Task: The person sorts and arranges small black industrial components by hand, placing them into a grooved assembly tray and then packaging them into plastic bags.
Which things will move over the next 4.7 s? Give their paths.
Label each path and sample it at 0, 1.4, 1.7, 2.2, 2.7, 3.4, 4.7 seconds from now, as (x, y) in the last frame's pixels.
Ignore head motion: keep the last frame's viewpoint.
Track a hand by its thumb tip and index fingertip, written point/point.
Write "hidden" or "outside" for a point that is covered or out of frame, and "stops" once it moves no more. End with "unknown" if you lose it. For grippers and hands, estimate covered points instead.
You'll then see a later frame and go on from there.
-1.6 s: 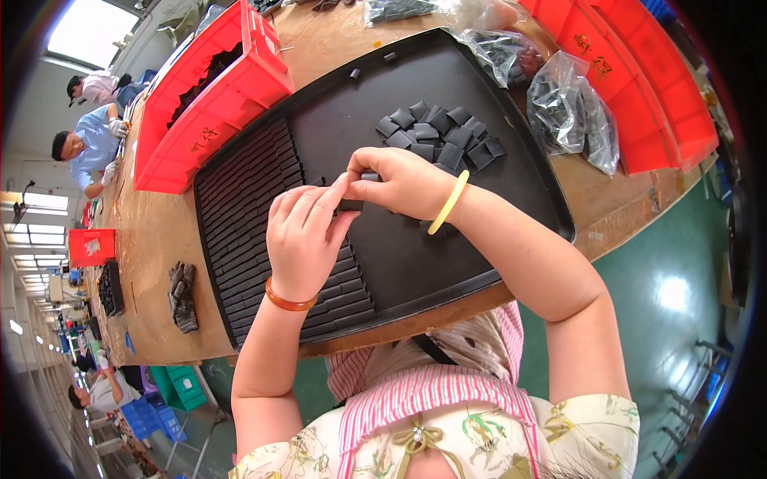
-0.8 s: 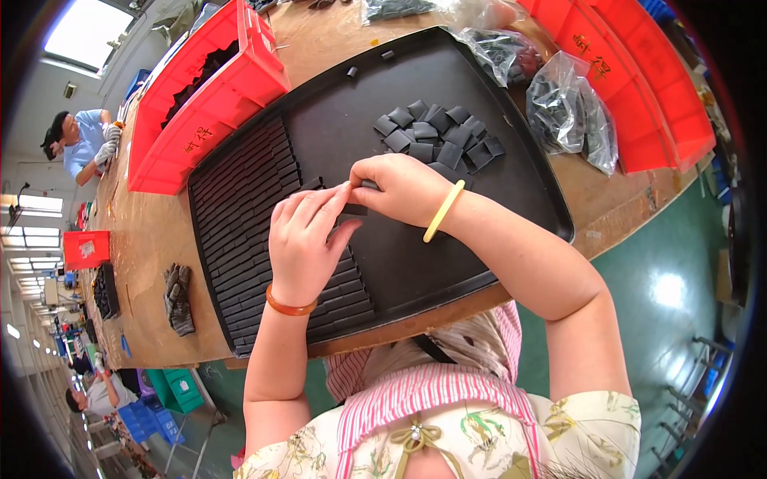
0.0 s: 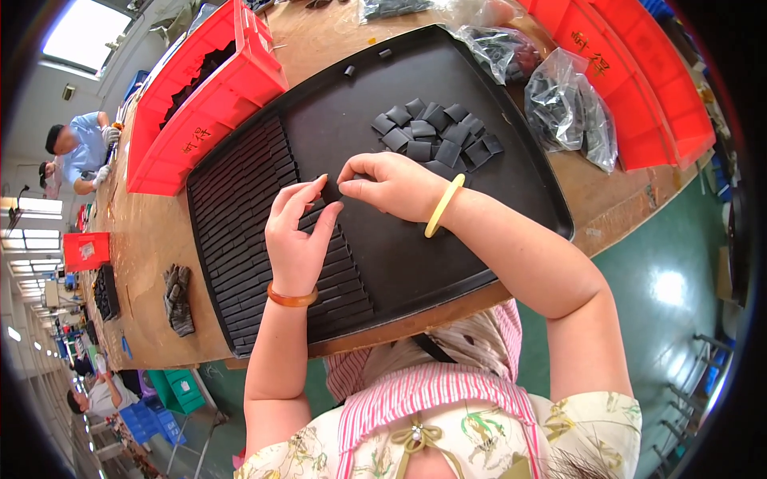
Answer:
flat black sleeve: (330, 193) (331, 192) (332, 192) (326, 197) (304, 178) (309, 176) hidden
flat black sleeve: hidden hidden hidden hidden hidden (384, 179) (326, 180)
left hand: (333, 205)/(324, 179) (332, 204)/(326, 190) (334, 204)/(328, 190) (338, 203)/(331, 188) (305, 190)/(299, 176) (303, 192)/(306, 168) (343, 187)/(330, 168)
right hand: (341, 188)/(344, 186) (334, 170)/(339, 186) (334, 180)/(343, 175) (337, 193)/(346, 186) (349, 160)/(349, 160) (391, 114)/(381, 110) (340, 174)/(347, 174)

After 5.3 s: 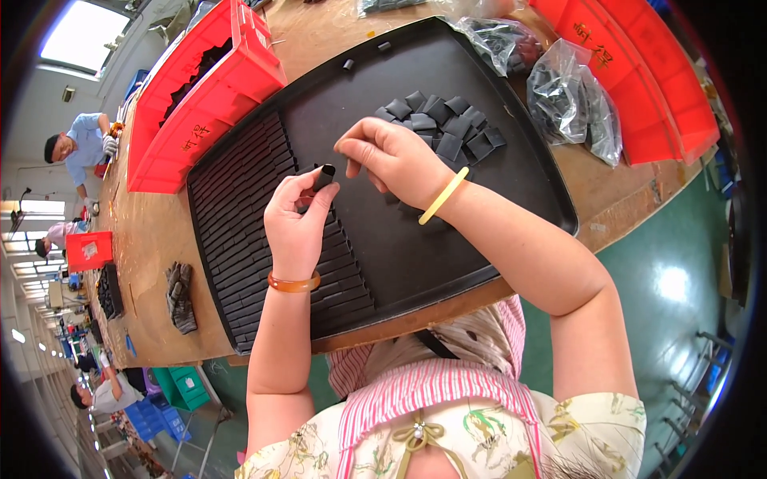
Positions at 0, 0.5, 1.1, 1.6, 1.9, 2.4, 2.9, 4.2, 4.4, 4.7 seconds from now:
flat black sleeve: (324, 177) (331, 180) (301, 160) stops
flat black sleeve: hidden hidden hidden hidden (364, 182) (341, 179) (337, 185) stops
left hand: (335, 188)/(327, 175) (340, 188)/(331, 171) (301, 168)/(299, 155) (280, 183)/(291, 160) (320, 191)/(330, 170) (347, 195)/(329, 163) (344, 197)/(331, 174) (334, 194)/(327, 174) (338, 196)/(331, 177) (340, 194)/(331, 175)
right hand: (344, 150)/(340, 148) (340, 184)/(348, 168) (348, 136)/(355, 137) (371, 157)/(377, 147) (375, 188)/(389, 176) (341, 186)/(354, 181) (358, 154)/(356, 158) (339, 162)/(341, 160) (339, 173)/(348, 161) (341, 189)/(348, 177)

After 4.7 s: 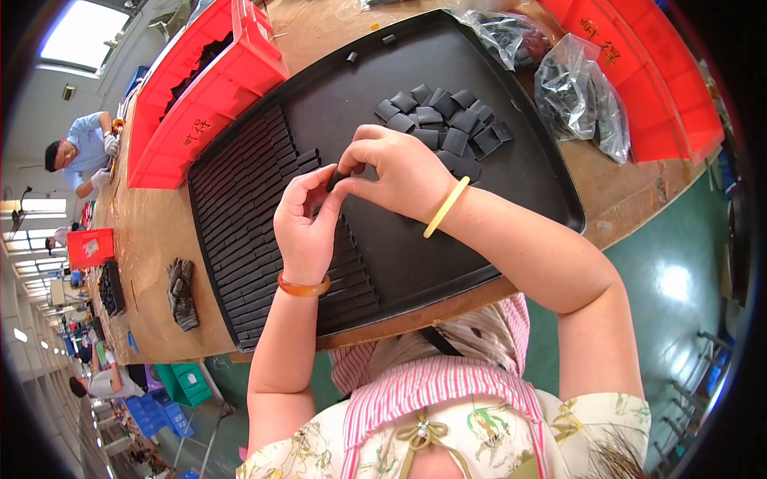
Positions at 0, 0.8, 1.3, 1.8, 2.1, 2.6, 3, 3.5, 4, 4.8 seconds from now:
flat black sleeve: (336, 180) (304, 147) (306, 148) (306, 148) (306, 148) (306, 148) (306, 148) (306, 148) hidden hidden
flat black sleeve: hidden hidden hidden (334, 167) (328, 169) (328, 172) (332, 171) (329, 171) (300, 140) (302, 139)
left hand: (343, 189)/(333, 170) (291, 162)/(301, 146) (298, 179)/(299, 152) (338, 180)/(327, 152) (338, 183)/(326, 158) (336, 183)/(329, 166) (343, 185)/(332, 164) (334, 178)/(326, 159) (293, 148)/(299, 135) (285, 155)/(300, 135)
right hand: (344, 184)/(351, 171) (356, 139)/(366, 136) (377, 190)/(392, 177) (344, 171)/(350, 164) (361, 144)/(351, 143) (340, 156)/(343, 145) (344, 174)/(352, 160) (346, 165)/(354, 159) (360, 130)/(368, 128) (393, 156)/(396, 140)

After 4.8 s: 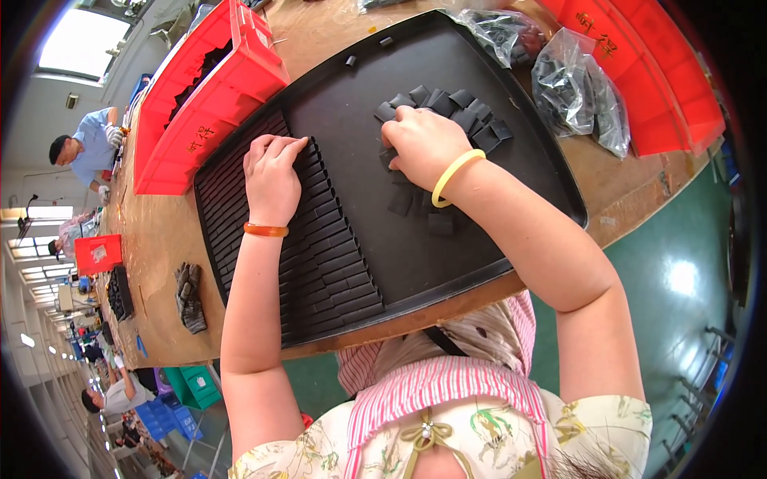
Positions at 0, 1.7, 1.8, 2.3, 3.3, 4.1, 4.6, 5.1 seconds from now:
flat black sleeve: hidden (351, 189) (343, 191) (297, 202) (290, 203) (290, 208) (294, 135) (299, 139)
small black tube: (386, 42) (386, 42) (386, 42) (386, 42) (380, 119) hidden hidden hidden
left hand: (289, 159)/(304, 139) (358, 190)/(352, 159) (354, 191)/(347, 168) (348, 196)/(336, 187) (352, 193)/(346, 173) (353, 196)/(343, 173) (248, 173)/(231, 159) (247, 172)/(240, 157)
right hand: (396, 157)/(398, 142) (358, 176)/(353, 152) (351, 181)/(347, 148) (382, 56)/(401, 42) (378, 101)/(369, 111) (361, 187)/(365, 174) (324, 112)/(340, 110) (324, 125)/(343, 115)

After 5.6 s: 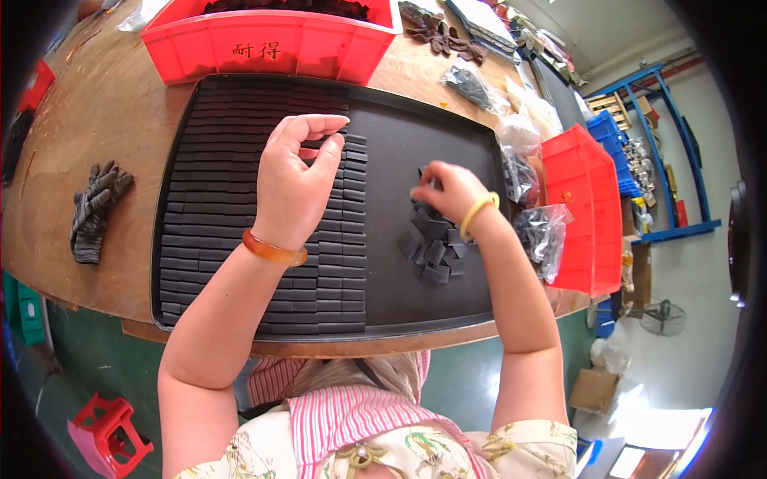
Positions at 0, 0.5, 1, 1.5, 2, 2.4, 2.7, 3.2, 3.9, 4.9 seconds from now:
flat black sleeve: hidden hidden (416, 216) (415, 221) (417, 225) (411, 220) (410, 218) (417, 176) (360, 131) (363, 133)
left hand: (338, 140)/(343, 127) (380, 185)/(387, 175) (399, 229)/(414, 201) (401, 228)/(411, 214) (402, 234)/(410, 218) (401, 232)/(409, 209) (399, 230)/(409, 208) (403, 216)/(408, 179) (409, 231)/(419, 198) (401, 229)/(415, 209)
right hand: (418, 189)/(429, 180) (438, 200)/(444, 203) (417, 222)/(416, 220) (448, 227)/(444, 223) (427, 225)/(427, 210) (418, 227)/(425, 220) (416, 228)/(419, 222) (430, 179)/(424, 181) (371, 129)/(383, 127) (559, 237)/(563, 238)

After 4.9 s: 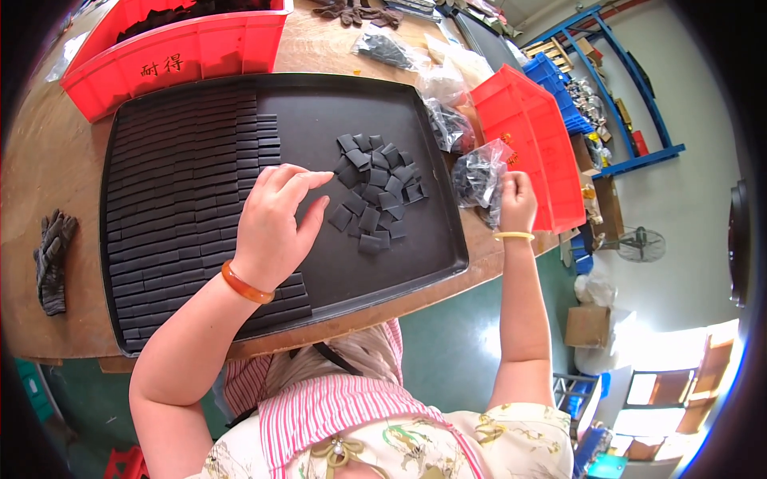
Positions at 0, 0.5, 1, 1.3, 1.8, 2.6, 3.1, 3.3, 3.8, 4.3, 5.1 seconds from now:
clear plastic bag of small black tubes: (495, 201) (510, 201) (495, 228) (369, 231) (341, 236) (348, 237) (358, 249) (355, 254) (349, 254) (360, 239) (366, 240)
left hand: (317, 201)/(325, 178) (324, 205)/(332, 188) (342, 224)/(349, 214) (349, 206)/(344, 185) (337, 193)/(323, 197) (354, 230)/(339, 251) (341, 230)/(320, 230) (349, 241)/(333, 211) (345, 237)/(324, 239) (331, 222)/(305, 242) (334, 204)/(312, 236)
right hand: (502, 176)/(507, 178) (526, 196)/(525, 200) (553, 213)/(547, 216) (423, 202)/(416, 203) (380, 222)/(380, 231) (384, 229)/(379, 242) (405, 232)/(407, 241) (381, 238)/(398, 219) (370, 225)/(383, 224) (402, 202)/(414, 200) (409, 233)/(424, 229)

